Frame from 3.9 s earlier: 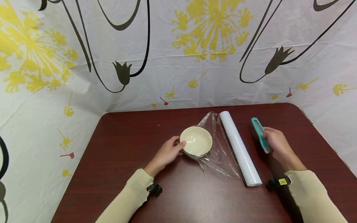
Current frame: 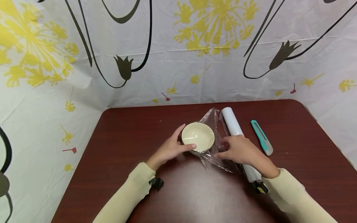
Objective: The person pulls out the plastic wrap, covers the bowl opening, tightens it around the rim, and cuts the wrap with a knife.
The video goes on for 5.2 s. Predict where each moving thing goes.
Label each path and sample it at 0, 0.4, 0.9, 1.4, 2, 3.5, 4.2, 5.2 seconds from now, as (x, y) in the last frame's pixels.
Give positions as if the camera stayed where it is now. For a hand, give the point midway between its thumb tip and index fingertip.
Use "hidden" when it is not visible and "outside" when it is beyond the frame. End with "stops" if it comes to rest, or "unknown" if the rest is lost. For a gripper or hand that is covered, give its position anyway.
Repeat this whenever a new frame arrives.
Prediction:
clear plastic wrap sheet: (215, 142) (213, 141) (211, 141) (211, 141) (210, 141) (210, 140) (208, 138) (208, 137)
right hand: (221, 152) (219, 153) (221, 146) (219, 151) (216, 154) (221, 146) (211, 163) (218, 147)

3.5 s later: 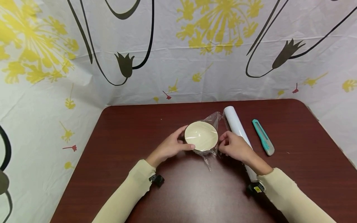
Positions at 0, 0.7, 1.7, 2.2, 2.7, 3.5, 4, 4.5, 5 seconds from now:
right hand: (222, 146) (212, 162) (219, 146) (219, 147) (216, 151) (220, 148) (225, 142) (224, 134) (218, 135)

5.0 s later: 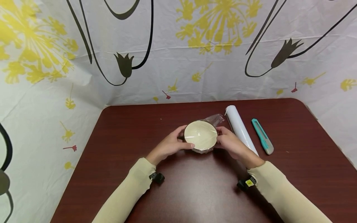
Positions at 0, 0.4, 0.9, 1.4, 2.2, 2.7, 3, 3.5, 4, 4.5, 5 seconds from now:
right hand: (218, 135) (220, 132) (213, 113) (208, 120) (209, 123) (214, 121) (212, 125) (210, 128) (217, 135) (215, 140) (216, 141)

